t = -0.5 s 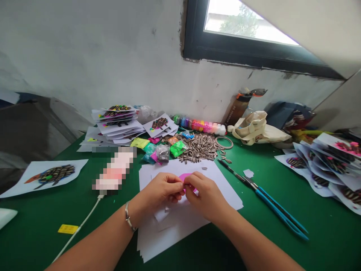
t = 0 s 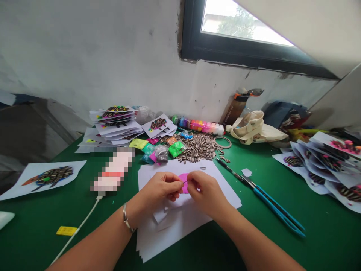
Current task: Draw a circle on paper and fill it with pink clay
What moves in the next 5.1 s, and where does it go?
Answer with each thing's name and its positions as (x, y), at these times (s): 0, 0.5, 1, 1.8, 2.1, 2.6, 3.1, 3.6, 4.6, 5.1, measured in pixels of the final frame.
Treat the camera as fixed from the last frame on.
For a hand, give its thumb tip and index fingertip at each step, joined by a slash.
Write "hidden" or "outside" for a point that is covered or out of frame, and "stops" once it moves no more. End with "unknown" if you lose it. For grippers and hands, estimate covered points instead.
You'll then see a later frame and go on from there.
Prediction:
thin strand of dark clay: (185, 182) (185, 179) (186, 175) (187, 174) (187, 176) (186, 174) stops
left hand: (186, 185)/(183, 188) (184, 178)/(181, 183) (183, 177)/(181, 178) (182, 173)/(175, 183) (185, 178)/(180, 182) (182, 176)/(179, 180) (182, 175)/(179, 179) (181, 174)/(178, 179) (180, 172)/(177, 180) (178, 172)/(176, 176)
right hand: (192, 183)/(189, 186) (191, 177)/(189, 184) (195, 174)/(192, 172) (195, 173)/(196, 179) (196, 173)/(192, 175) (197, 170)/(195, 172) (196, 171)/(193, 173) (195, 171)/(193, 174) (195, 173)/(193, 176) (196, 174)/(194, 174)

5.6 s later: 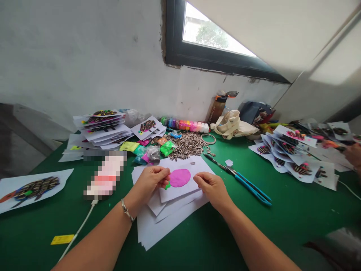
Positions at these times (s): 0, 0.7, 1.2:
right hand: (195, 177)/(193, 182) (193, 182)/(190, 184) (193, 185)/(187, 182)

